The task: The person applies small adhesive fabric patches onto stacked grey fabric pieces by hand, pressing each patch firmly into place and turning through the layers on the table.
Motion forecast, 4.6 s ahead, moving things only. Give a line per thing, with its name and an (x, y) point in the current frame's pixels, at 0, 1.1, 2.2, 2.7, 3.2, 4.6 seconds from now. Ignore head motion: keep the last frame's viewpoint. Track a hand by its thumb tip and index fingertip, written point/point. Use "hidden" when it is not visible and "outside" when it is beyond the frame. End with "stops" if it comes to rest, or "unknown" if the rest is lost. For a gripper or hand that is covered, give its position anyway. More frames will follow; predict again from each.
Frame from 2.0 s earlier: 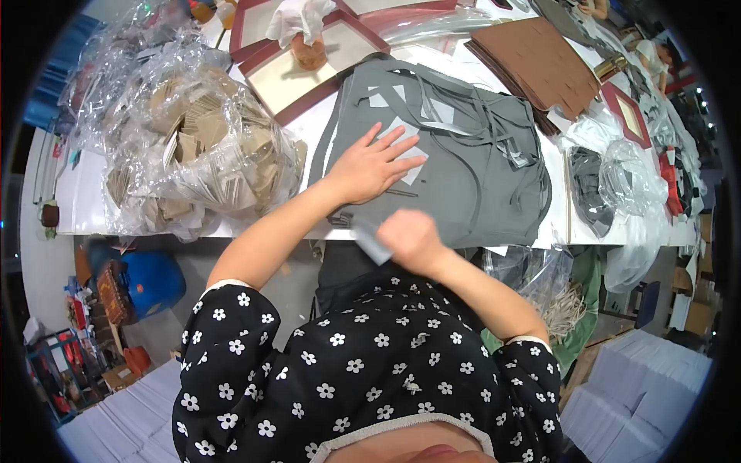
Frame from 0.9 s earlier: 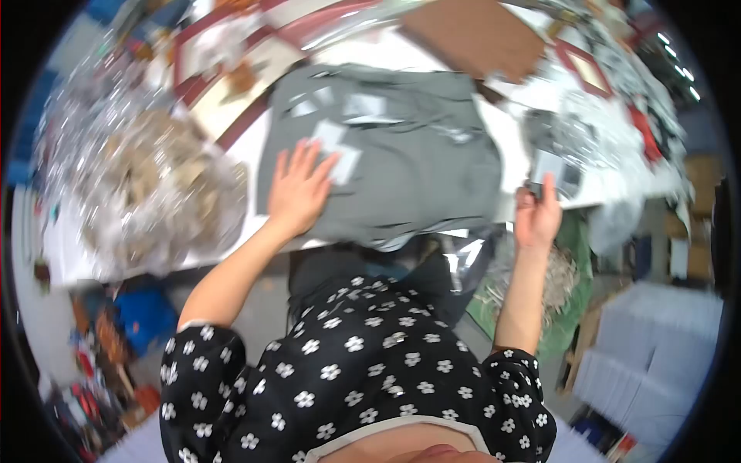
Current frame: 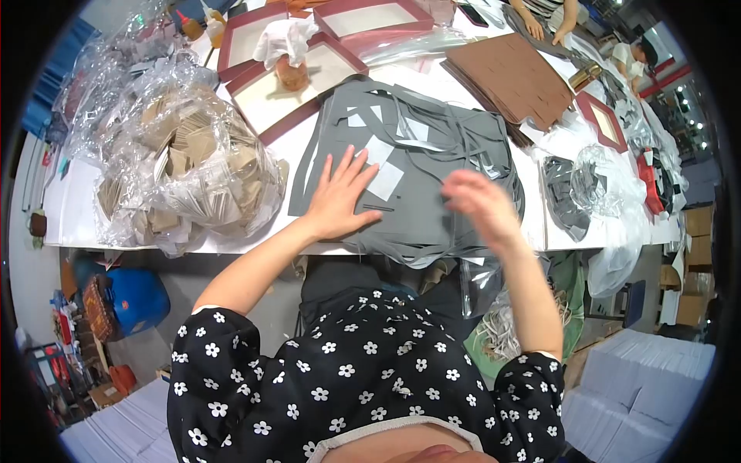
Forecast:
stack of grey fabric pieces with pale patches: (382, 176) (376, 161) (399, 181) (412, 212) (487, 184) (442, 175)
left hand: (375, 209)/(377, 166) (373, 206)/(363, 150) (393, 150)/(405, 138) (397, 166)/(411, 141) (427, 145)/(423, 176) (444, 143)/(442, 166)
right hand: (462, 189)/(453, 177) (378, 156)/(397, 164) (392, 164)/(392, 163) (421, 207)/(416, 201) (497, 181)/(482, 175) (437, 162)/(435, 163)

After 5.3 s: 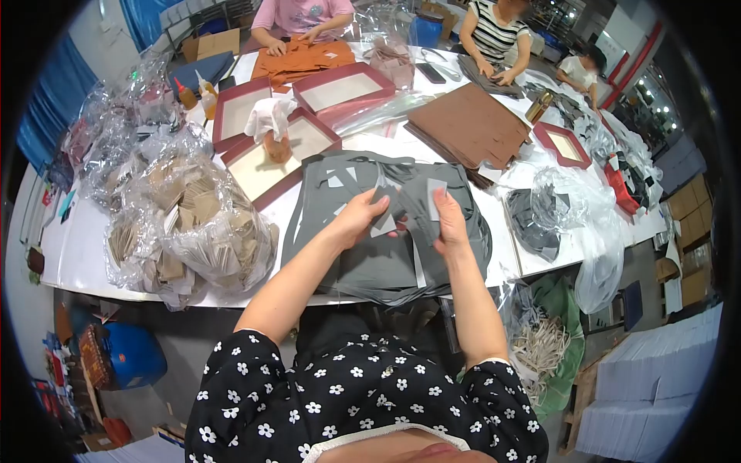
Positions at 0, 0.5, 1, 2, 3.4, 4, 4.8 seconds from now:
stack of grey fabric pieces with pale patches: (412, 212) (410, 217) (350, 189) (416, 219) hidden hidden hidden
small grey fabric patch: hidden hidden hidden hidden (351, 213) (384, 189) (480, 196)
left hand: (389, 192)/(400, 199) (406, 197)/(410, 204) (350, 177)/(357, 183) (401, 197)/(396, 191) (326, 221)/(329, 228) (357, 213)/(356, 200) (361, 218)/(361, 194)
right hand: (434, 189)/(421, 190) (424, 192)/(414, 200) (432, 222)/(437, 230) (419, 211)/(417, 199) (547, 183)/(558, 182) (389, 208)/(389, 200) (475, 197)/(477, 195)

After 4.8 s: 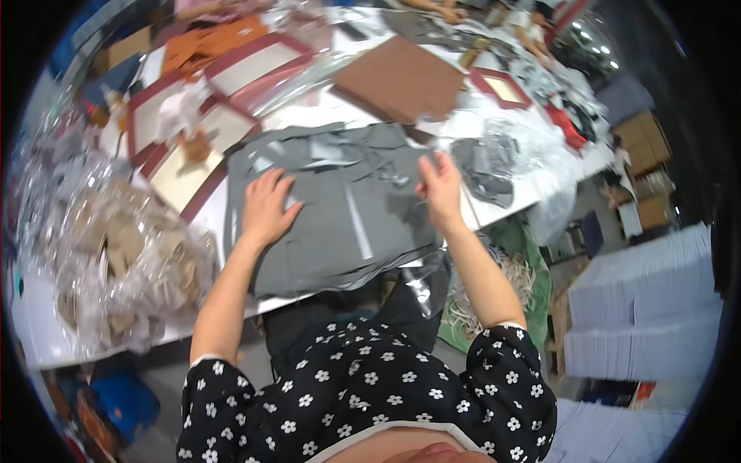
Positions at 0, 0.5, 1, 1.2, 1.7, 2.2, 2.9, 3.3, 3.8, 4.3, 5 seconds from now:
small grey fabric patch: (431, 160) (493, 129) hidden hidden hidden hidden hidden hidden hidden hidden hidden
bunch of grey fabric rectangles: hidden hidden (310, 181) (304, 176) (290, 182) (300, 184) (370, 157) (359, 175) (408, 175) (367, 200) (362, 198)
left hand: (297, 205)/(292, 178) (290, 214)/(290, 180) (295, 193)/(290, 167) (294, 191)/(286, 165) (271, 186)/(272, 163) (267, 186)/(271, 158) (283, 179)/(276, 160) (355, 194)/(351, 195) (329, 181)/(318, 168) (360, 152)/(347, 175) (262, 130)/(274, 133)
right hand: (422, 160)/(424, 156) (480, 127)/(492, 118) (324, 169)/(317, 172) (311, 159)/(302, 165) (293, 159)/(310, 153) (292, 154)/(305, 148) (372, 128)/(363, 140) (357, 142)/(350, 141) (424, 149)/(414, 155) (363, 183)/(354, 169) (369, 163)/(372, 165)

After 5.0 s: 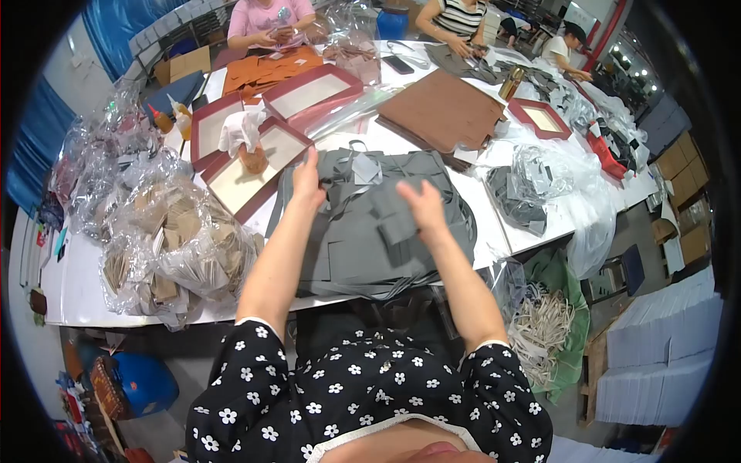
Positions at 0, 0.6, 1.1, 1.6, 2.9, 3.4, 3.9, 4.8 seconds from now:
bunch of grey fabric rectangles: (395, 214) (416, 196) (403, 191) (412, 184) (390, 195) (406, 186) (446, 177) hidden
left hand: (312, 149)/(323, 154) (395, 195)/(401, 192) (381, 161)/(393, 162) (380, 172)/(387, 176) (387, 175)/(384, 174) (370, 176)/(374, 188) (393, 186)/(385, 190) (337, 194)/(331, 190)
right hand: (401, 183)/(407, 186) (432, 162)/(420, 166) (415, 168)/(405, 172) (441, 161)/(425, 165) (397, 174)/(401, 184) (413, 155)/(420, 152) (461, 175)/(457, 168) (523, 150)/(526, 139)

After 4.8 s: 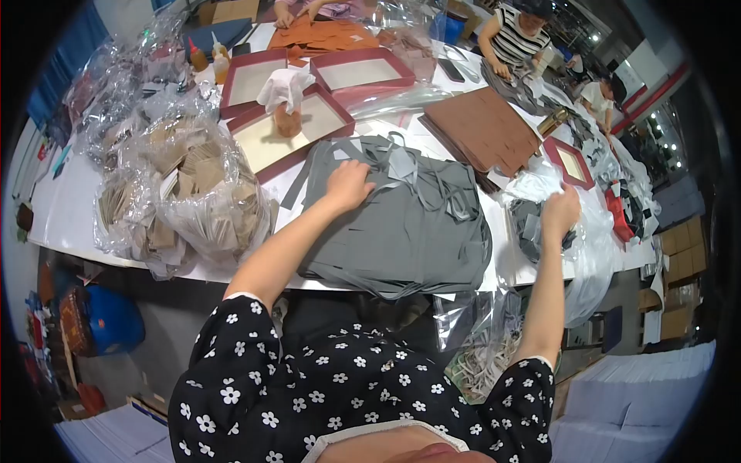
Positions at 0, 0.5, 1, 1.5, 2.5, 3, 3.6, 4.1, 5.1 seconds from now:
grey fabric patch with pale backing: (402, 164) (402, 164) (402, 164) (395, 157) (639, 232) hidden hidden hidden hidden
left hand: (371, 182)/(366, 177) (366, 182)/(366, 178) (361, 182)/(363, 178) (373, 181)/(376, 157) unknown
right hand: (558, 194)/(564, 185) (371, 202)/(383, 199) (444, 182)/(441, 171) (396, 175)/(403, 168) (630, 232)/(633, 233) (569, 224)/(568, 215) (578, 247)/(573, 249) (601, 234)/(600, 237) (578, 194)/(578, 186)

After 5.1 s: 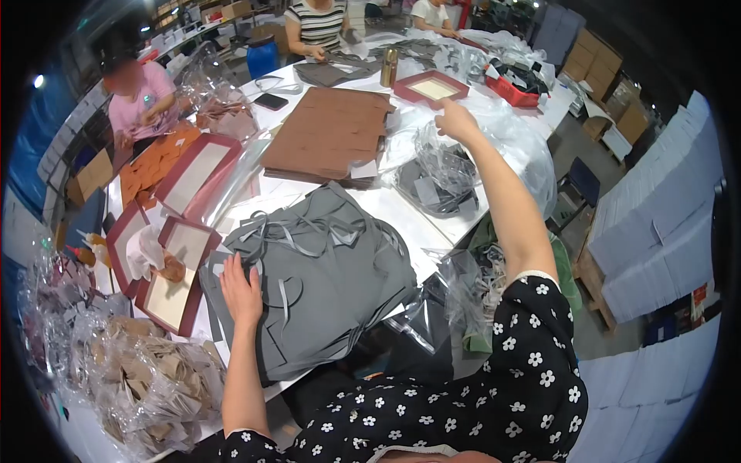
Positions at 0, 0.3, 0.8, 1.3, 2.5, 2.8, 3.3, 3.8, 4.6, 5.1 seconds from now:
clear plastic bag of grey pieces: (438, 171) (424, 186) stops
left hand: (253, 270)/(236, 255) (251, 273)/(230, 258) (246, 274)/(224, 262) (224, 284)/(220, 272) (233, 282)/(237, 276) stops
right hand: (442, 121)/(438, 113) (375, 160)/(368, 155) (309, 283)/(303, 272) stops

